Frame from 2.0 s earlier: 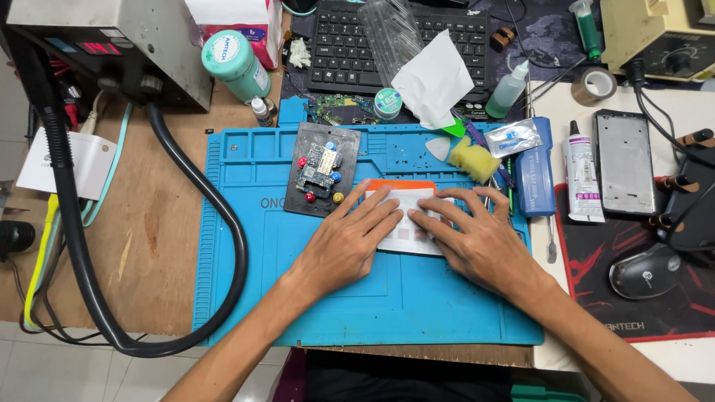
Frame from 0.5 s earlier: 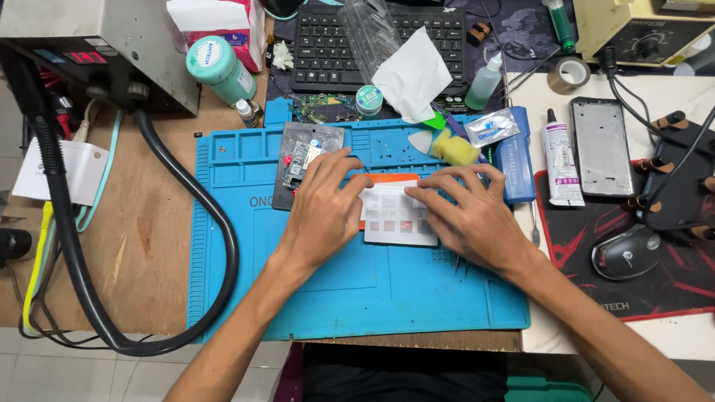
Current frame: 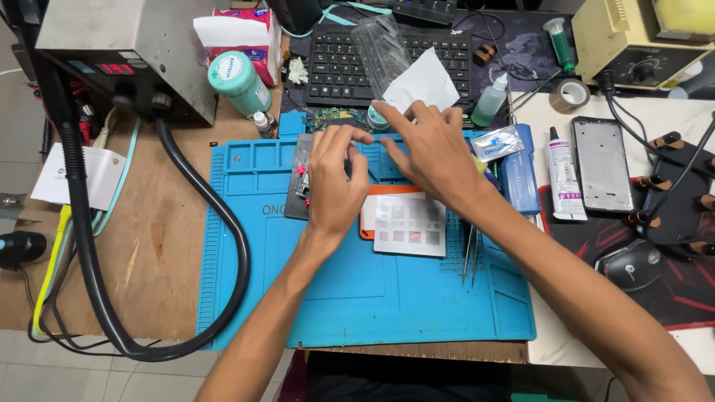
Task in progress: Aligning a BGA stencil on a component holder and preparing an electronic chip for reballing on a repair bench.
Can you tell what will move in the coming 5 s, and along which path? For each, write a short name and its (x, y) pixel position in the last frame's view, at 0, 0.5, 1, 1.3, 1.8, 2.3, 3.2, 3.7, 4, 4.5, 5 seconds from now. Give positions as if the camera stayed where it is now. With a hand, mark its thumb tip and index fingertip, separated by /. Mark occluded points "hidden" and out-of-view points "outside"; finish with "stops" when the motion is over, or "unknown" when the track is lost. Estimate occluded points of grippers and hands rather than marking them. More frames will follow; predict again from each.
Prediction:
small solder paste jar: (379, 117) (386, 112) (381, 155) (387, 158) (427, 181) (425, 180) (433, 188) (423, 178) (341, 133) (306, 126) (299, 117)
small green jar lid: (379, 113) (392, 107) (425, 134) (409, 161) stops
yellow sponge: (479, 165) (479, 165) (479, 165) (474, 161) (469, 157) (508, 120) (481, 111) stops
black holder with circuit board: (302, 179) (302, 179) (302, 179) (302, 179) (302, 179) (302, 179) (302, 179) (302, 179) (302, 179) (326, 177) (314, 181)
left hand: (347, 150)/(372, 147) (367, 150)/(362, 111) (388, 167)/(382, 134) (391, 170)/(390, 139) (423, 197)/(435, 163) (425, 191)/(434, 158) (430, 203)/(439, 170) (423, 193)/(428, 157) (357, 147)/(340, 111) (322, 134)/(297, 106) (314, 124)/(291, 98)
right hand: (387, 138)/(378, 105) (375, 120)/(383, 100) (408, 159)/(422, 125) (403, 175)/(420, 153) (475, 171)/(485, 152) (512, 125)/(526, 103) (494, 168)/(509, 167) (493, 161)/(508, 164) (433, 165)/(420, 159) (370, 154)/(347, 145) (355, 151)/(339, 145)

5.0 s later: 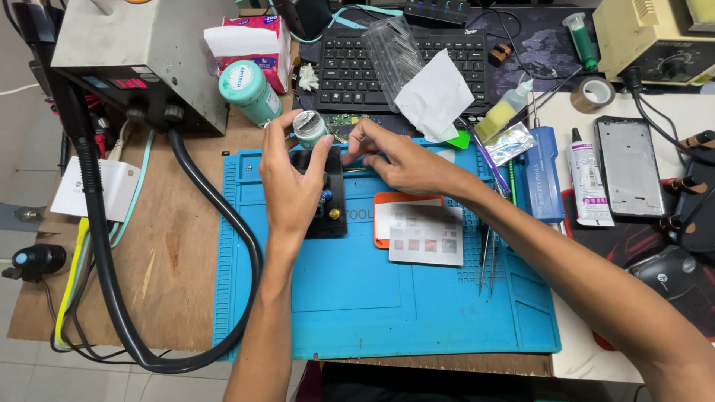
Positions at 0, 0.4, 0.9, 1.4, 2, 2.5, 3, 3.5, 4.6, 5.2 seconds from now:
small solder paste jar: (309, 128) (311, 133) (302, 138) (362, 154) (369, 156) (380, 154) (380, 152) (381, 154) (406, 172) (401, 167)
black holder with circuit board: (326, 194) (327, 196) (304, 211) stops
white tissue sheet: (435, 96) (435, 96) (435, 96) (429, 87) (446, 118) stops
small metal blade: hidden hidden hidden hidden hidden hidden hidden hidden (453, 143) (440, 168)
left hand: (325, 135)/(301, 109) (327, 138)/(305, 118) (318, 146)/(296, 120) (375, 168)/(360, 137) (383, 170)/(368, 138) (393, 169)/(378, 134) (393, 169)/(378, 133) (394, 171)/(379, 135) (417, 186)/(410, 147) (407, 181)/(408, 151)
right hand: (367, 161)/(351, 155) (363, 169)/(351, 164) (386, 169)/(378, 149) (409, 140)/(406, 125) (433, 86)/(429, 75) (412, 73)/(414, 69) (410, 69)/(412, 66) (394, 57)/(398, 61) (452, 160)/(452, 121) (451, 159)/(454, 146)

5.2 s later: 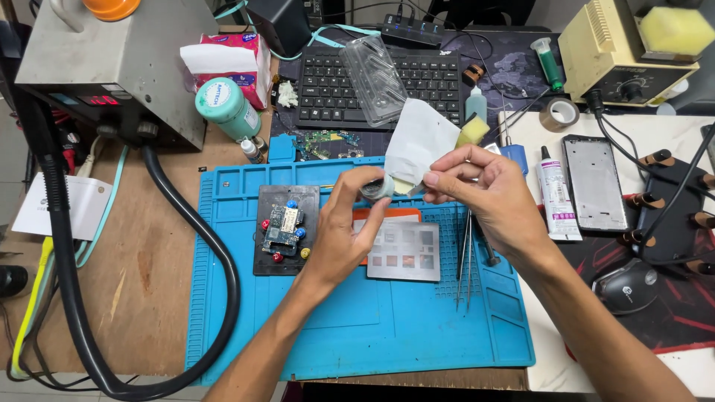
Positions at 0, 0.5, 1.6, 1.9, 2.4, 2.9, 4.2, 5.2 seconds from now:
small solder paste jar: (377, 188) (357, 183) stops
small metal blade: (417, 188) (408, 196) (404, 199) (414, 201) (402, 209) (406, 204) (404, 206) (400, 193)
left hand: (384, 200)/(384, 172) (371, 201)/(359, 165) (370, 189)/(378, 205) (374, 190)/(380, 214) (397, 209)/(400, 211) (389, 202)/(400, 201) (392, 214)/(399, 208) (304, 173)/(318, 168)
right hand: (427, 179)/(429, 166) (417, 190)/(422, 178) (431, 198)/(426, 207) (429, 202)/(424, 212) (409, 209)/(405, 211) (415, 204)/(412, 214) (413, 207)/(409, 217) (413, 188)/(406, 181)

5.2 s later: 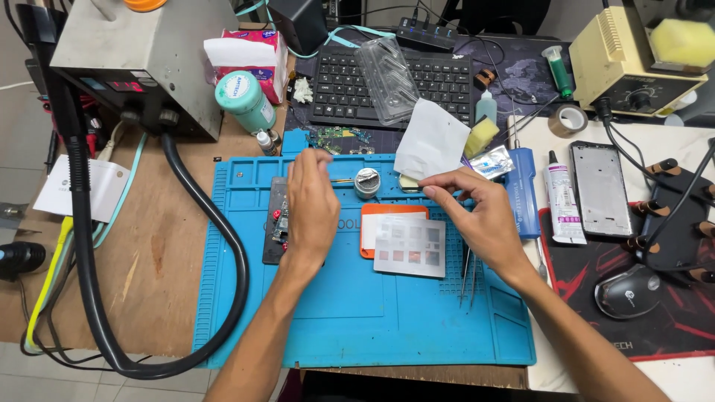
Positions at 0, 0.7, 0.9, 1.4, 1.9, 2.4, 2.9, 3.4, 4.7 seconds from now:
small solder paste jar: (368, 183) (380, 183) (389, 188) (401, 198) (406, 201) (405, 207) (407, 212) (412, 193) (419, 202)
small metal blade: (411, 190) (417, 185) (414, 191) (411, 200) (414, 208) (432, 201) (429, 204) (426, 199) (426, 210)
left hand: (318, 166)/(332, 162) (377, 197)/(380, 170) (387, 202)/(390, 172) (402, 220)/(406, 184) (401, 216)/(416, 182) (403, 222)/(406, 196) (405, 228)/(408, 203) (405, 211)/(423, 175) (403, 213)/(435, 176)
right hand: (424, 185)/(418, 178) (435, 190)/(426, 183) (437, 197)/(426, 189) (436, 211)/(426, 199) (431, 223)/(421, 210) (451, 201)/(457, 188) (444, 208)/(445, 198) (449, 212)/(446, 204) (439, 224)/(437, 220)

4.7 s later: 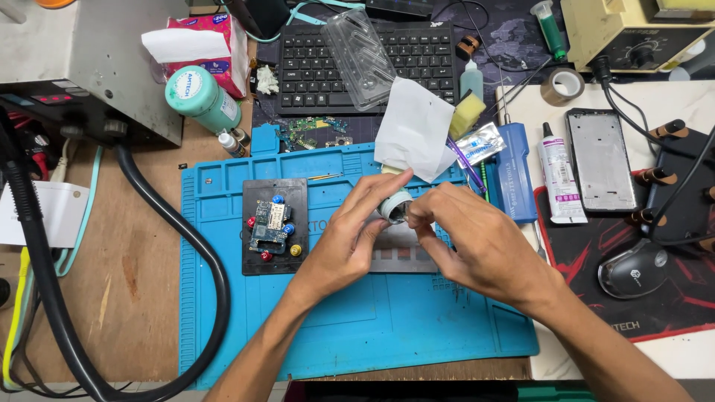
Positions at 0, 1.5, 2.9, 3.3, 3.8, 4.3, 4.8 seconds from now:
small solder paste jar: (395, 205) (377, 190) (331, 168) stops
small metal blade: (406, 212) (409, 210) (404, 197) (415, 198) (416, 200) (406, 217) (396, 226)
left hand: (381, 217)/(412, 174) (379, 207)/(384, 167) (346, 185)/(334, 149) (373, 269)/(386, 245) (369, 277)/(388, 250) stops
right hand: (422, 225)/(418, 223) (426, 202)/(428, 185) (410, 210)/(403, 199) (420, 213)/(417, 198) (419, 213)/(415, 199) (414, 231)/(409, 219) (411, 231)/(406, 224)

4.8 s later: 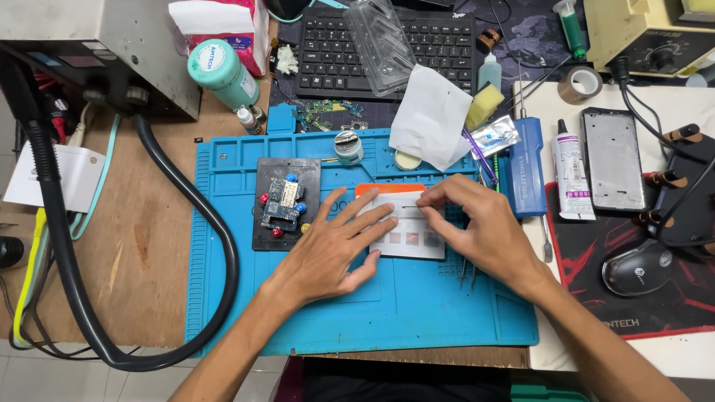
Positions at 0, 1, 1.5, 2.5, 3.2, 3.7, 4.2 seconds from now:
small metal blade: (409, 207) (395, 214) stops
right hand: (424, 212)/(420, 205) (414, 225)/(411, 227) (421, 233)/(413, 230) (427, 234)/(416, 231) (419, 218)/(411, 212) (418, 231)/(410, 223) (424, 235)/(410, 229)

